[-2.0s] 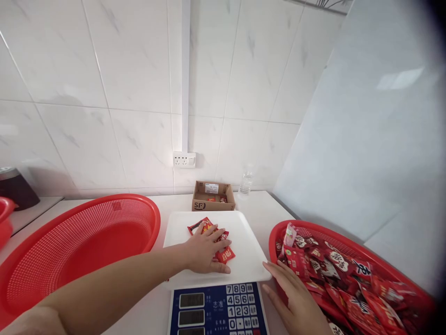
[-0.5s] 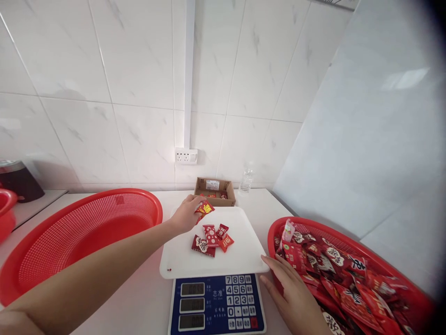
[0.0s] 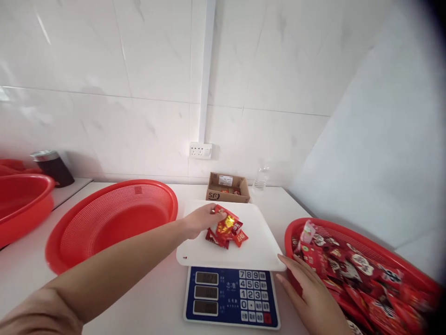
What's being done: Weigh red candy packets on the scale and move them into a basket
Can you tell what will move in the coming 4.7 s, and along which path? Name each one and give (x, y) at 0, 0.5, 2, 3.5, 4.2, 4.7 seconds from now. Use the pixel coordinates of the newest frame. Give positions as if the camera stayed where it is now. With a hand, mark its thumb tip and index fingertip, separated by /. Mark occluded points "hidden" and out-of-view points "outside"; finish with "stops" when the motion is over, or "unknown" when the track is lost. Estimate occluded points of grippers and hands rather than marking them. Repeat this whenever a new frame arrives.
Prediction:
red and yellow candy packet: (226, 222) (156, 204) hidden (136, 228) stops
small orange-red candy packet: (240, 237) (240, 237) (240, 237) (240, 237) (202, 208) hidden
left hand: (227, 213)/(226, 215) (163, 187)/(159, 193) (175, 216)/(173, 208) (231, 231)/(228, 223) (205, 208)/(206, 208) (147, 214)/(146, 200)

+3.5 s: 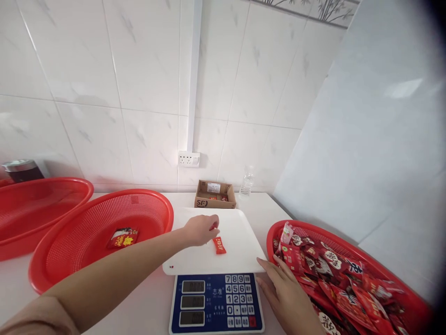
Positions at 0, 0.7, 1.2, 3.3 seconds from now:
small orange-red candy packet: (220, 245) (187, 216) hidden hidden
left hand: (217, 237)/(215, 230) (191, 215)/(193, 216) (133, 224)/(132, 210) unknown

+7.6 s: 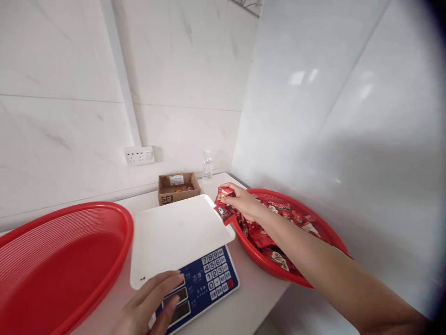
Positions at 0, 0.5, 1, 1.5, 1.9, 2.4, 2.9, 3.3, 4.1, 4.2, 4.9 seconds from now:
red candy packet with black print: (224, 211) (167, 226) (173, 230) (172, 234) (171, 230) (165, 236) stops
red candy packet with cream character: (224, 194) (192, 208) (185, 237) stops
maroon candy packet with white label: hidden hidden (195, 213) (195, 216) (198, 226) stops
left hand: (176, 300)/(181, 279) (158, 299)/(170, 278) (165, 237)/(177, 226) (178, 237)/(178, 224) (173, 228)/(171, 220) (164, 224)/(166, 214) (200, 253)/(202, 229) (189, 284)/(197, 251) (177, 293)/(184, 262) (175, 293)/(182, 263) (180, 303)/(186, 268)
right hand: (220, 199)/(218, 189) (188, 216)/(183, 206) (198, 222)/(185, 210) (192, 223)/(188, 206) (196, 224)/(188, 211) (215, 184)/(208, 161) (256, 211)/(256, 212) (253, 220)/(252, 214) (246, 209)/(246, 207) (247, 208)/(248, 208) (248, 213)/(248, 213)

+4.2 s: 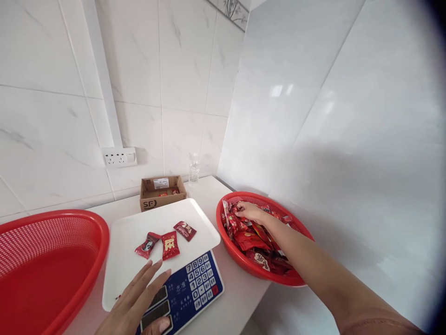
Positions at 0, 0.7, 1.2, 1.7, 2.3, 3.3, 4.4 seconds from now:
red and yellow candy packet: hidden hidden (249, 205) (195, 207) (183, 210) (176, 224) (176, 224)
left hand: (156, 310)/(165, 275) (161, 321)/(169, 280) (155, 326)/(164, 283) (156, 332)/(166, 286) outside/(160, 290) outside/(149, 296) outside
right hand: (233, 212)/(233, 212) (233, 216)/(233, 216) (252, 208)/(246, 202) (200, 206)/(195, 200) (186, 207)/(180, 198) (163, 259)/(160, 234) (227, 261)/(224, 244)

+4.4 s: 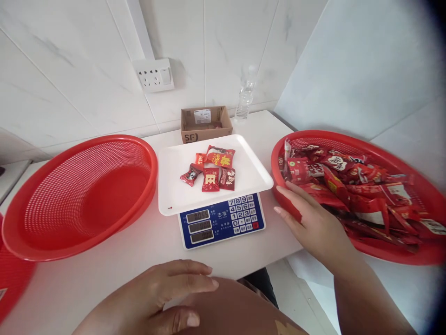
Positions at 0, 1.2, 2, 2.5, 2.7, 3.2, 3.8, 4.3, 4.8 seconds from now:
red candy packet with black print: (191, 174) (218, 284) (216, 295) (301, 190) (297, 193) (302, 194) stops
small orange-red candy packet: (200, 160) (200, 160) (200, 160) (200, 160) (200, 160) (200, 160) hidden hidden (189, 160)
left hand: (194, 316)/(216, 287) (206, 300)/(234, 294) (219, 311)/(219, 289) (228, 215)/(229, 190) (226, 200)/(224, 181) (210, 187)/(215, 177) (237, 180)/(229, 157) (197, 158)/(196, 147) (194, 162)/(192, 157)
right hand: (280, 205)/(276, 188) (249, 293)/(231, 250) (212, 331)/(213, 294) (299, 194)/(303, 179) (299, 197)/(299, 185) stops

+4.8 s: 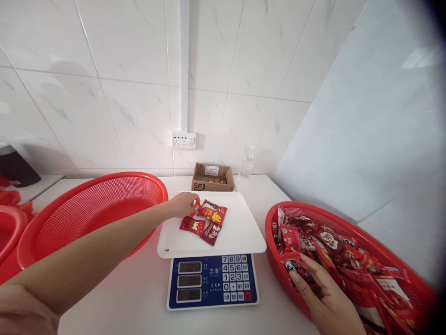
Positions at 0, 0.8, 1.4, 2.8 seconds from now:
small orange-red candy packet: (196, 206) (196, 207) (196, 209) (130, 212)
left hand: (200, 208)/(199, 204) (214, 200)/(210, 184) (200, 212)/(201, 206) (141, 209)/(146, 196)

